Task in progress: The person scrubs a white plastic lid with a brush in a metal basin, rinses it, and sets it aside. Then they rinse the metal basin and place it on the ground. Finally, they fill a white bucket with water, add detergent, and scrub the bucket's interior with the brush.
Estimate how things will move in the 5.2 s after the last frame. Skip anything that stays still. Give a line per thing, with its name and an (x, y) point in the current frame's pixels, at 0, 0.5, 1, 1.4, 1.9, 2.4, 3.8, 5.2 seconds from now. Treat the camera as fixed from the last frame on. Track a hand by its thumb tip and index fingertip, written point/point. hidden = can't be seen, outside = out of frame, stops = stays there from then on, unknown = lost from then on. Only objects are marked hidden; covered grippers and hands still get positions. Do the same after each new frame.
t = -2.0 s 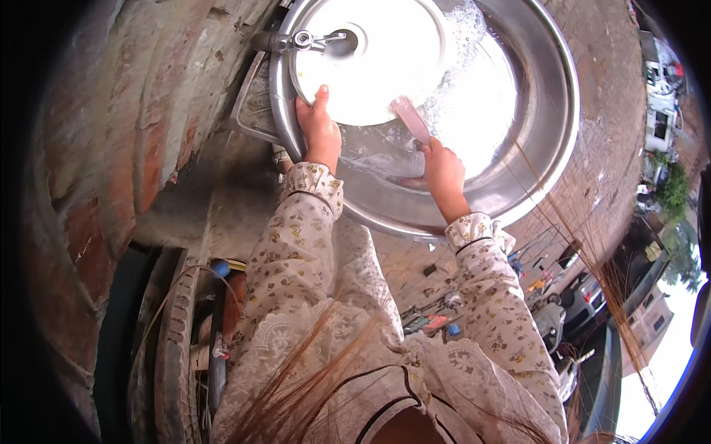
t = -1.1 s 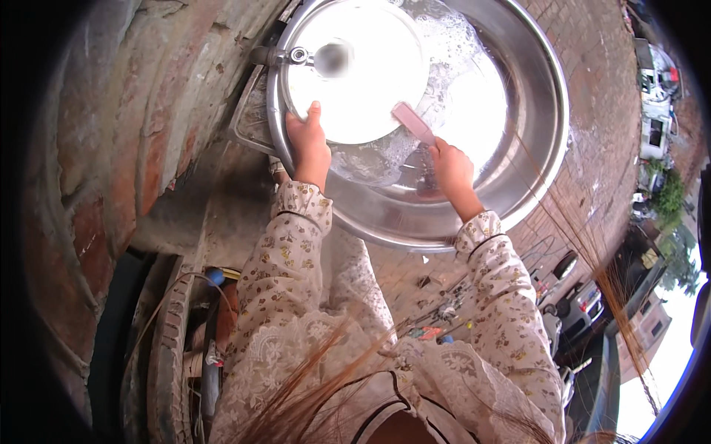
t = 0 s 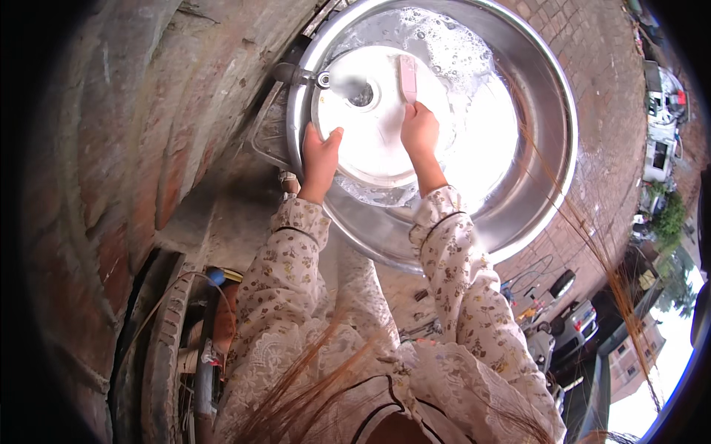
white plastic lid with a hole: (382, 115) (380, 112) (391, 127) (391, 127) (395, 140) (402, 142) (394, 126) (377, 138)
pink scrub brush: (409, 87) (397, 78) (416, 77) (351, 110) (385, 90) (358, 79) (370, 178) (353, 100)
left hand: (340, 129)/(332, 120) (342, 126)/(332, 116) (347, 128)/(339, 117) (349, 127)/(341, 119) (355, 140)/(343, 122) (360, 147)/(345, 123) (340, 116)/(343, 115) (343, 167)/(315, 154)
right hand: (408, 107)/(409, 114) (398, 99)/(400, 107) (417, 99)/(420, 98) (365, 138)/(368, 129) (372, 120)/(379, 121) (358, 113)/(362, 115) (398, 203)/(388, 183) (358, 127)/(355, 115)

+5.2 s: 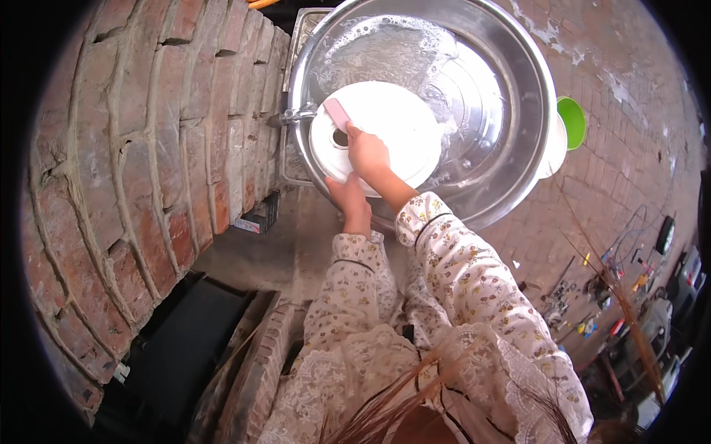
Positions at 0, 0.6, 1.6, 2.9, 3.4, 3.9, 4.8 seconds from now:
white plastic lid with a hole: (377, 138) (377, 138) (356, 117) (423, 189) (396, 121) (388, 123) (365, 129)
pink scrub brush: (340, 118) (360, 102) (468, 176) (500, 203) (460, 170) (455, 166) (444, 115)
left hand: (355, 170)/(335, 168) (361, 169)/(343, 166) (388, 188)/(414, 193) (384, 229)/(410, 223) (315, 105)/(308, 100) (308, 94)/(301, 99) (299, 144)/(313, 143)
right hand: (351, 135)/(350, 127) (370, 124)/(367, 114) (455, 210)/(468, 190) (477, 209)/(473, 211) (419, 172)/(423, 166) (416, 171)/(417, 168) (422, 139)/(424, 140)

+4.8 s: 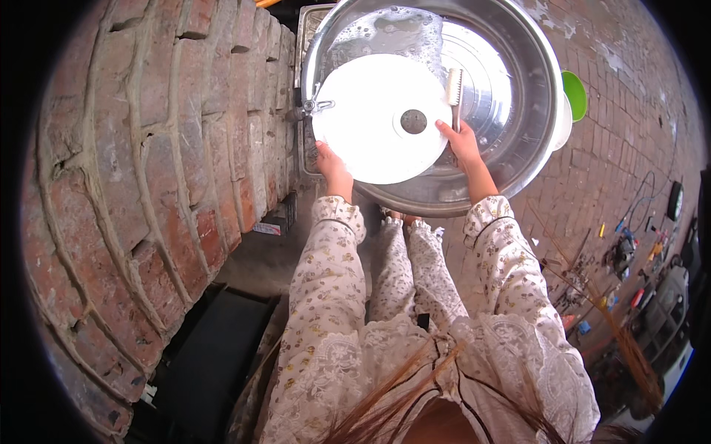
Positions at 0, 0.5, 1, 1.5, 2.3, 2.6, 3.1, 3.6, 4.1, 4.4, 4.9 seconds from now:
white plastic lid with a hole: (381, 119) (386, 125) (373, 125) (377, 139) (365, 100) (377, 105) (367, 85) (384, 97) (441, 94) (418, 118) (416, 120)
pink scrub brush: (455, 98) (465, 117) (454, 117) (435, 96) (438, 94) (456, 99) (443, 83) (462, 107) (504, 89) (406, 177) (508, 103)
left hand: (317, 140)/(329, 138) (326, 161)/(338, 149) (323, 168)/(334, 157) (309, 164)/(322, 154) (313, 140)/(323, 130) (328, 143)/(338, 135) (311, 119)/(321, 106) (321, 123)/(333, 117) (383, 124)/(378, 124) (372, 127)/(397, 117) (361, 139)/(375, 126)
right hand: (438, 122)/(439, 124) (442, 137)/(439, 139) (433, 143)/(436, 141) (440, 130)/(435, 125) (431, 124)/(432, 113) (438, 127)/(444, 117) (425, 111)/(433, 102) (436, 133)/(445, 125) (477, 136)/(484, 120) (444, 190)/(436, 169) (480, 126)/(491, 123)

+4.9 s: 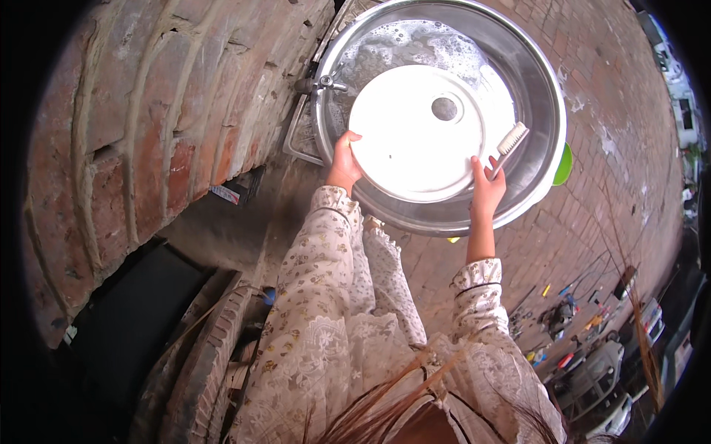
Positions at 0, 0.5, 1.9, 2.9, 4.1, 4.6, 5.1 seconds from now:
white plastic lid with a hole: (417, 133) (390, 117) (396, 130) (427, 144) (333, 77) (372, 54) (404, 97)
pink scrub brush: (508, 148) (469, 128) (475, 115) (517, 164) (516, 149) (485, 267) (492, 317)
left hand: (357, 133)/(373, 126) (337, 115)/(334, 109) (331, 88)/(345, 74) (474, 150)/(478, 130) (375, 149)/(399, 152) (362, 126)/(373, 139) (376, 155)/(383, 144)
right hand: (475, 159)/(485, 160) (439, 145)/(444, 141) (453, 139)/(454, 139) (481, 184)/(487, 176) (492, 156)/(483, 153) (456, 271)/(454, 263) (470, 317)/(466, 310)

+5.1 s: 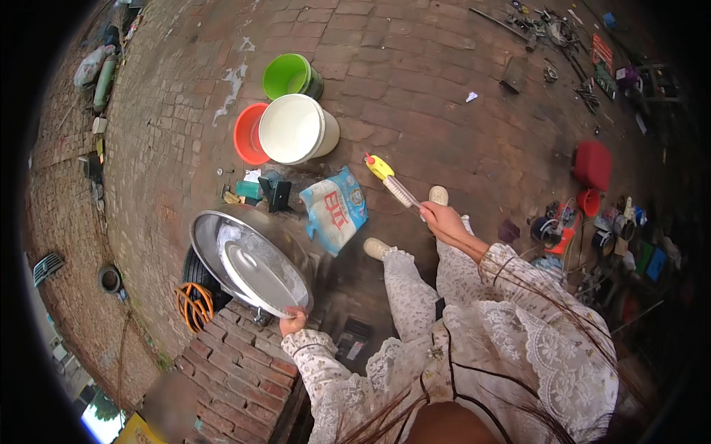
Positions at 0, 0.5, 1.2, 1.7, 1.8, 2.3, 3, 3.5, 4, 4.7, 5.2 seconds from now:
white plastic lid with a hole: (262, 277) (255, 273) (275, 133) (289, 61) (280, 62) (279, 72) stops
pink scrub brush: (405, 195) (445, 149) (360, 82) (344, 41) (329, 41) (323, 56) (292, 79) stops
large metal basin: (256, 255) (256, 255) (256, 255) (256, 255) (256, 255) (256, 255) (256, 255) (261, 253) (266, 253) (271, 248) (284, 253)
left hand: (278, 312)/(277, 302) (294, 309)/(290, 302) (286, 171)/(273, 179) (360, 147)/(358, 146) (368, 156)/(370, 155) (386, 155)/(392, 154) (379, 268)/(381, 263) (316, 301)/(323, 299) (314, 292)/(321, 299) (330, 286)/(338, 287) (312, 306)/(314, 307)
right hand: (423, 209)/(422, 206) (456, 167)/(454, 172) (361, 100)/(365, 102) (334, 53)/(339, 52) (321, 54)/(325, 51) (329, 66)/(333, 58) (295, 109)/(292, 106) (212, 193)/(212, 177) (212, 194)/(206, 179) (192, 210)/(187, 196) (240, 155)/(250, 137)

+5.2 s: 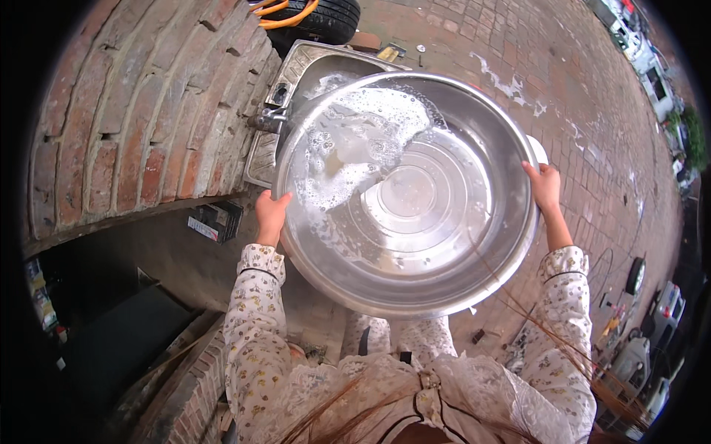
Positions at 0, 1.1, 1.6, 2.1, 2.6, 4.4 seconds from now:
large metal basin: (408, 193) (557, 307) (565, 304) (595, 110) (634, 201) (548, 242)
left hand: (289, 194)/(284, 194) (521, 251)/(513, 246) (554, 243)/(547, 237) (528, 58)/(516, 51) (575, 186)/(570, 190) (470, 283)/(447, 281)
right hand: (525, 163)/(531, 175) (565, 354)/(562, 356) (578, 359)/(573, 369) (653, 118)/(652, 122) (678, 179)/(681, 183) (605, 235)/(605, 236)

